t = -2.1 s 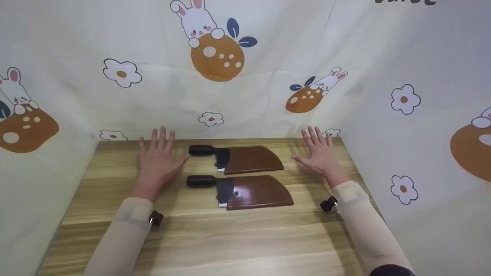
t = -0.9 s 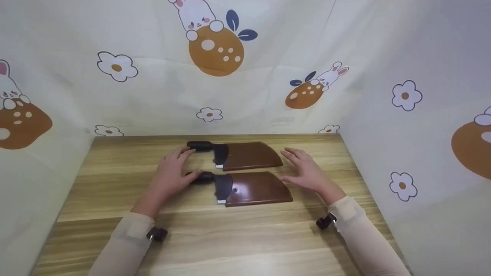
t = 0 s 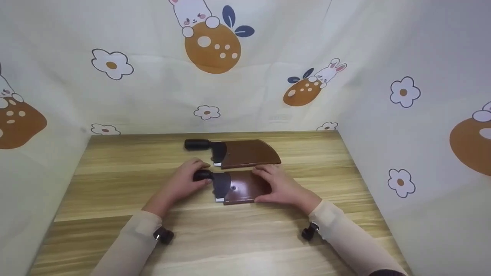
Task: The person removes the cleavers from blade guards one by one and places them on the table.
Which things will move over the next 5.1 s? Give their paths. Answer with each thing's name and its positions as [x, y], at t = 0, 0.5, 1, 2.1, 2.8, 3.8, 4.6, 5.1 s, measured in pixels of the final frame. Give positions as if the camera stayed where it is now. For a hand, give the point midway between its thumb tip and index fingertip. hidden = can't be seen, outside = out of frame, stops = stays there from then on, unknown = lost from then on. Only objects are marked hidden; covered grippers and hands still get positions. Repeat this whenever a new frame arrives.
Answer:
brown leather blade guard: [252, 187] [251, 188] [251, 188] [253, 183] [253, 183] [255, 184] [261, 182] [264, 182]

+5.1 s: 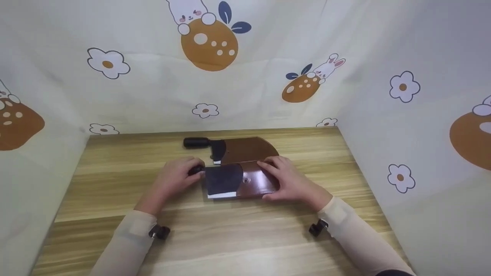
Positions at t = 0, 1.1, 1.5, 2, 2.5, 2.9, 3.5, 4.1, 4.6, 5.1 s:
cleaver with black handle: [217, 179] [213, 180] [213, 181] [209, 183] [208, 183] [206, 184] [203, 183] [196, 184] [190, 185] [192, 187]
brown leather blade guard: [264, 179] [267, 180] [269, 181] [273, 181] [273, 180] [275, 180] [279, 178] [287, 179] [292, 177] [291, 180]
left hand: [202, 172] [197, 173] [195, 174] [191, 175] [190, 175] [188, 176] [184, 176] [177, 176] [173, 177] [174, 179]
right hand: [257, 183] [261, 183] [263, 183] [267, 183] [268, 184] [270, 183] [275, 182] [284, 181] stops

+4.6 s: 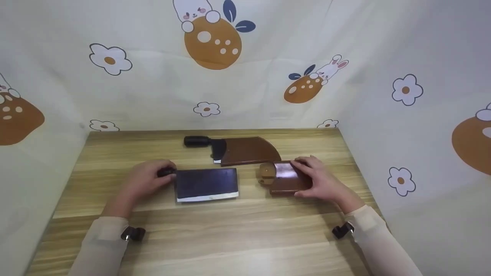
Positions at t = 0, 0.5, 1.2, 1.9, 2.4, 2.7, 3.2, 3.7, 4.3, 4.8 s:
brown leather blade guard: [294, 178] [293, 181] [289, 185] [289, 185] [282, 187] stops
left hand: [173, 175] [174, 177] [175, 179] [175, 179] [175, 178] [177, 172] [191, 151] [202, 142] [206, 142] [207, 143]
right hand: [290, 181] [287, 183] [284, 188] [284, 188] [283, 185] [282, 176] [267, 162] [255, 153] [244, 151] [236, 154]

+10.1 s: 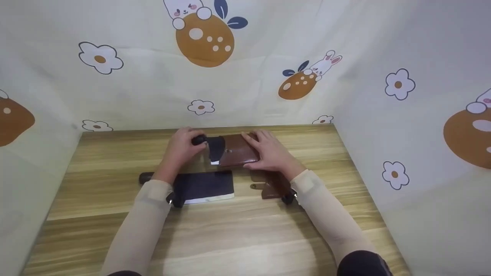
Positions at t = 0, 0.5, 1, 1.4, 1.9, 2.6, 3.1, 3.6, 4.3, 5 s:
cleaver with black handle: [216, 147] [216, 148] [212, 149] [212, 149] [210, 149] [207, 150] [204, 150] [197, 148] [187, 148] [186, 153]
brown leather blade guard: [245, 150] [245, 151] [251, 150] [252, 150] [253, 149] [257, 149] [260, 150] [267, 148] [274, 146] [276, 147]
left hand: [202, 141] [201, 141] [194, 142] [193, 142] [191, 142] [187, 142] [185, 142] [176, 140] [165, 140] [164, 144]
right hand: [240, 152] [241, 151] [246, 151] [247, 151] [247, 151] [251, 152] [254, 152] [261, 149] [270, 147] [273, 149]

